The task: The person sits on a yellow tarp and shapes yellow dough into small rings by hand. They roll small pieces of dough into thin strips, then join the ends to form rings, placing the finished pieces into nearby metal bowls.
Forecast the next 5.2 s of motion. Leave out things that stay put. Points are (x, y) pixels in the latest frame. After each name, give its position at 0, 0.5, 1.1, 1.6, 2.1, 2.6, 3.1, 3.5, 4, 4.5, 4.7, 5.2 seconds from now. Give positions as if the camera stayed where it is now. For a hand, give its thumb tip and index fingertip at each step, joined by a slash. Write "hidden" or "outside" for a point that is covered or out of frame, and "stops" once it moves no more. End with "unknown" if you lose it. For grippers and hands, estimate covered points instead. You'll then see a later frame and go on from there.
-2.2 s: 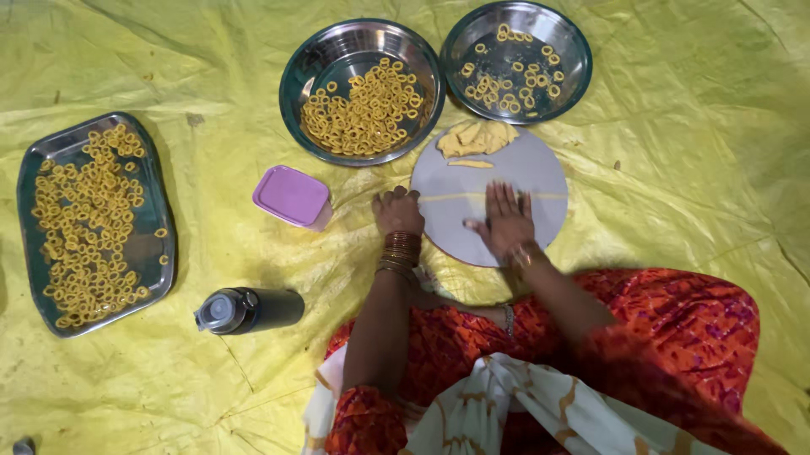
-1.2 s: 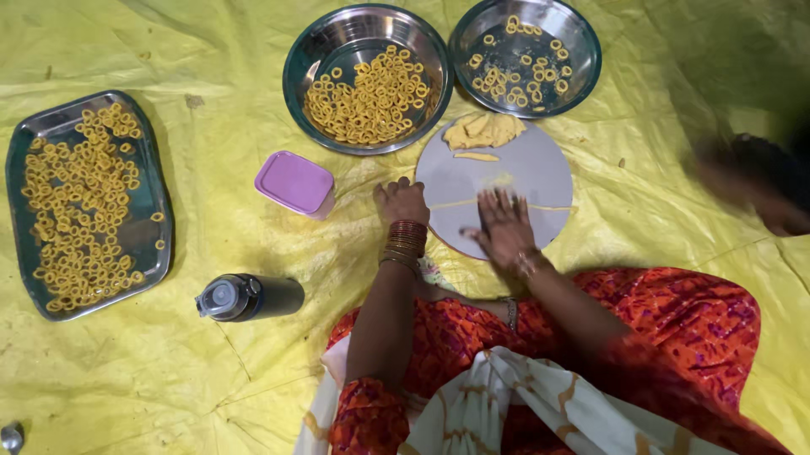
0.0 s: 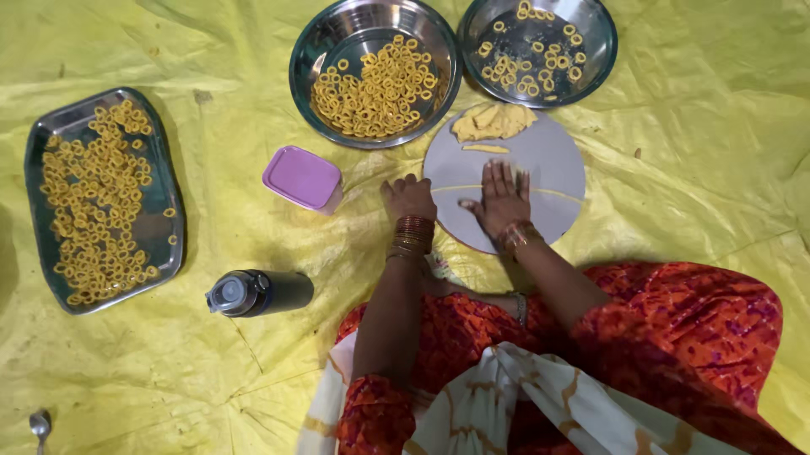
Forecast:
long thin yellow dough strip: (494, 187) (495, 191) (497, 180) (484, 201) (509, 204) (512, 205) (518, 210) (518, 213) (516, 216) (513, 213) (512, 215) (494, 216)
left hand: (423, 197)/(425, 188) (424, 199)/(425, 189) (424, 197)/(425, 187) (419, 197)/(423, 197) (452, 201)/(449, 196) (451, 196)/(448, 178) (452, 193)/(452, 182) (449, 201)/(451, 187) (445, 200)/(441, 187) (459, 205)/(454, 181) (457, 199)/(454, 180) (449, 204)/(448, 191)
right hand: (463, 199)/(489, 163) (463, 205)/(491, 170) (450, 199)/(477, 163) (498, 199)/(498, 173) (465, 213)/(462, 193) (479, 192)/(472, 181) (470, 198)/(469, 188) (469, 194)/(467, 187) (477, 192)/(472, 182) (473, 194)/(463, 193) (478, 199)/(469, 199) (519, 152)/(512, 144)

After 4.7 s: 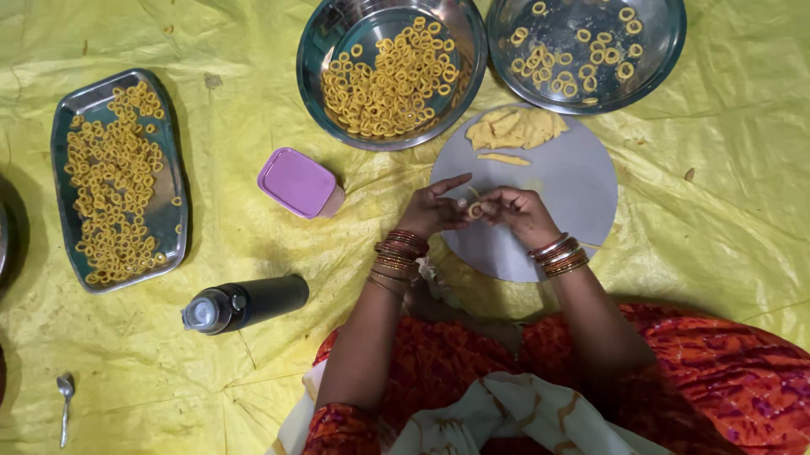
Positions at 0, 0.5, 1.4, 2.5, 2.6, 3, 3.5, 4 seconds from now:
long thin yellow dough strip: (526, 229) (510, 224) (514, 222) (498, 217) (498, 217) (499, 216) (499, 216) (500, 223)
small yellow dough ring: hidden hidden hidden hidden hidden hidden (460, 209) (494, 182)
left hand: (464, 207)/(468, 179) (460, 205)/(461, 190) (449, 210)/(457, 201) (454, 202)/(455, 190) (457, 204)/(459, 190) (456, 209)/(454, 189) (458, 213)/(458, 191) (461, 218)/(460, 191)
right hand: (489, 206)/(480, 205) (548, 155)/(544, 141) (481, 205)/(476, 196) (467, 213)/(467, 204) (468, 211)/(464, 204) (479, 204)/(477, 198) (474, 211)/(464, 201) (509, 184)/(499, 178)

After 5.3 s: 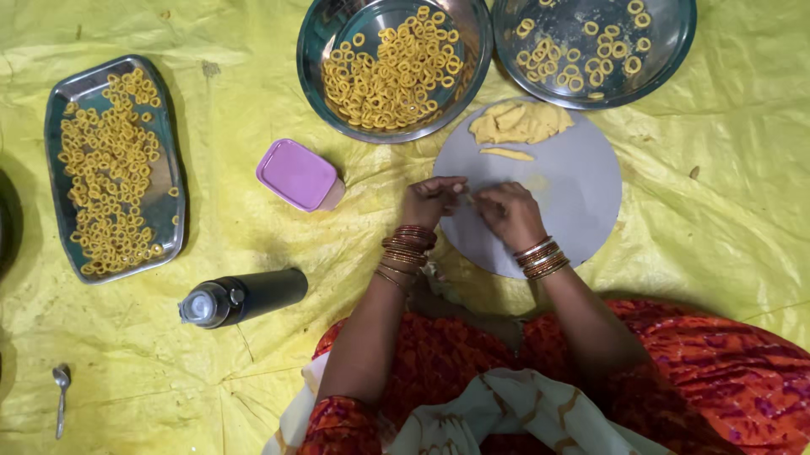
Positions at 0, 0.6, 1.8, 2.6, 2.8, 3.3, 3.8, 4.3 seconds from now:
long thin yellow dough strip: (476, 201) (472, 198) (482, 204) (492, 213) (481, 209) (486, 217) (513, 202) (511, 193)
left hand: (457, 190)/(462, 183) (456, 205)/(468, 187) (470, 214)/(466, 174) (463, 202)/(463, 186) (459, 205)/(462, 191) (461, 221)/(466, 195) (455, 227)/(452, 183) (456, 204)/(455, 184)
right hand: (482, 206)/(478, 196) (478, 208)/(475, 197) (486, 211)/(475, 202) (564, 143)/(557, 146) (493, 216)/(499, 202) (503, 226)/(507, 206) (546, 198)/(542, 189) (487, 217)/(506, 178)

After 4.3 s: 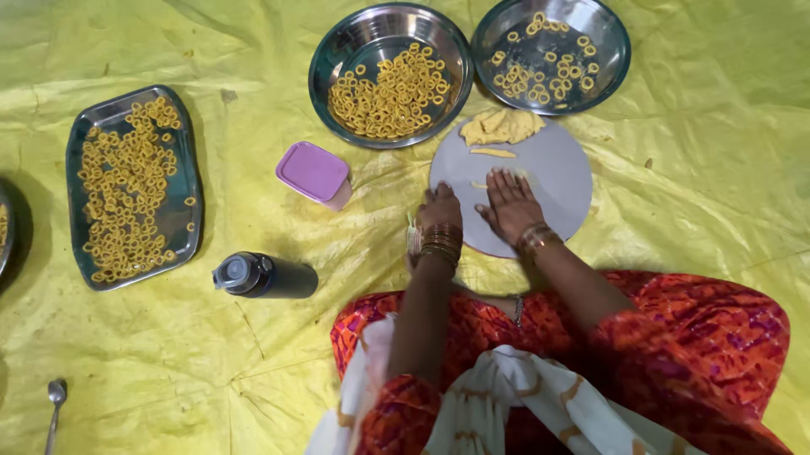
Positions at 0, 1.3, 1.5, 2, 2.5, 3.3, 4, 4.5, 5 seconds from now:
left hand: (449, 205)/(445, 190) (429, 189)/(430, 172) (431, 182)/(423, 169) (435, 177)/(429, 167) stops
right hand: (480, 208)/(491, 176) (460, 193)/(482, 160) (465, 225)/(485, 189) (463, 220)/(484, 183) (460, 202)/(468, 163) (474, 228)/(463, 187) (466, 232)/(469, 189) (464, 219)/(484, 179) (468, 225)/(491, 186)

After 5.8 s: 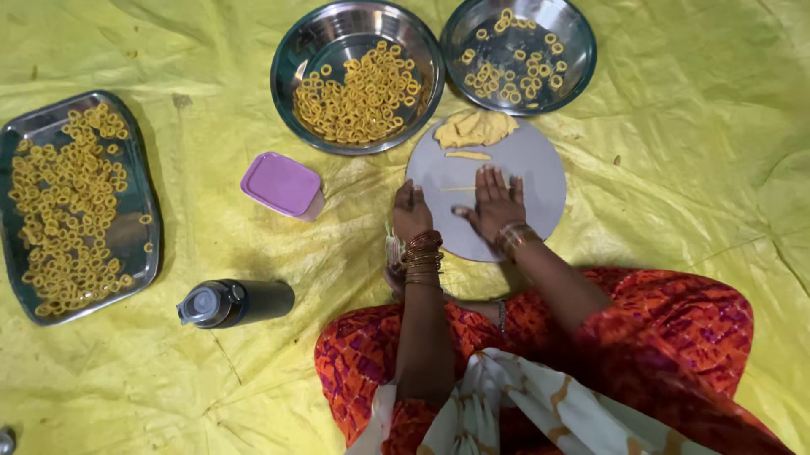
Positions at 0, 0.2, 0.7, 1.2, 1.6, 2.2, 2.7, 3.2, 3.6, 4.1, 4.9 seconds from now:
long thin yellow dough strip: (481, 188) (484, 196) (485, 192) (487, 192) (490, 188) (494, 190) (491, 189) (493, 187) (498, 189) (492, 215) (479, 203)
left hand: (418, 189)/(411, 183) (415, 188)/(410, 183) (417, 190)/(409, 184) (415, 190)/(409, 184) (416, 192)/(409, 186) (416, 195)/(409, 186) (416, 197)/(409, 188) (417, 196)/(410, 188) (419, 201)/(413, 190) (452, 222)/(442, 206) (461, 211)/(458, 196)
right hand: (457, 207)/(480, 170) (456, 222)/(485, 183) (458, 215)/(488, 175) (467, 216)/(490, 175) (474, 209)/(495, 166) (481, 220)/(501, 174) (483, 217)/(503, 171) (492, 214)/(511, 169) (497, 210)/(518, 168) (529, 251)/(530, 231) (490, 206)/(483, 196)

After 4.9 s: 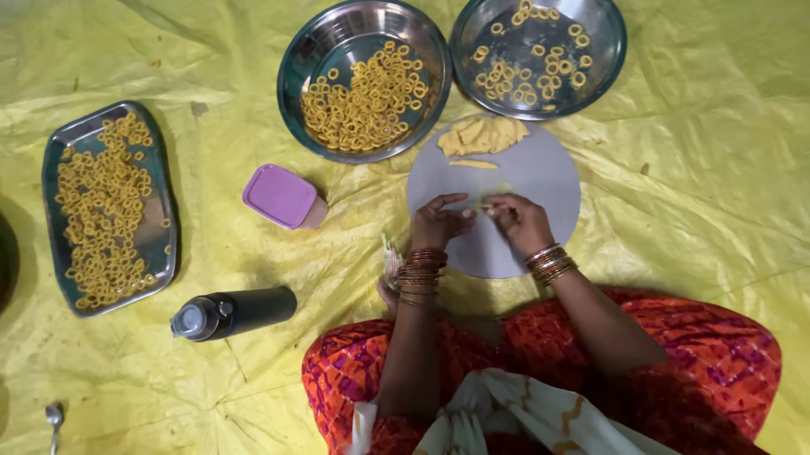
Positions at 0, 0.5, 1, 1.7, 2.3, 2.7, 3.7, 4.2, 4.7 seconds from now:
long thin yellow dough strip: (485, 207) (475, 203) (474, 215) (481, 208) (482, 221) (485, 229) (479, 204) (477, 201) (485, 206)
left hand: (465, 215)/(464, 198) (458, 211)/(461, 192) (466, 214)/(469, 197) (464, 210)/(463, 191) (471, 223)/(465, 201) (450, 209)/(449, 200) (463, 218)/(462, 214) (452, 203)/(463, 206) (470, 228)/(473, 221)
right hand: (497, 212)/(489, 200) (488, 212)/(484, 201) (479, 216)/(478, 209) (492, 208)/(484, 192) (485, 227)/(477, 221) (518, 178)/(510, 161) (494, 208)/(487, 204) (498, 202)/(489, 195) (498, 198)/(493, 191)

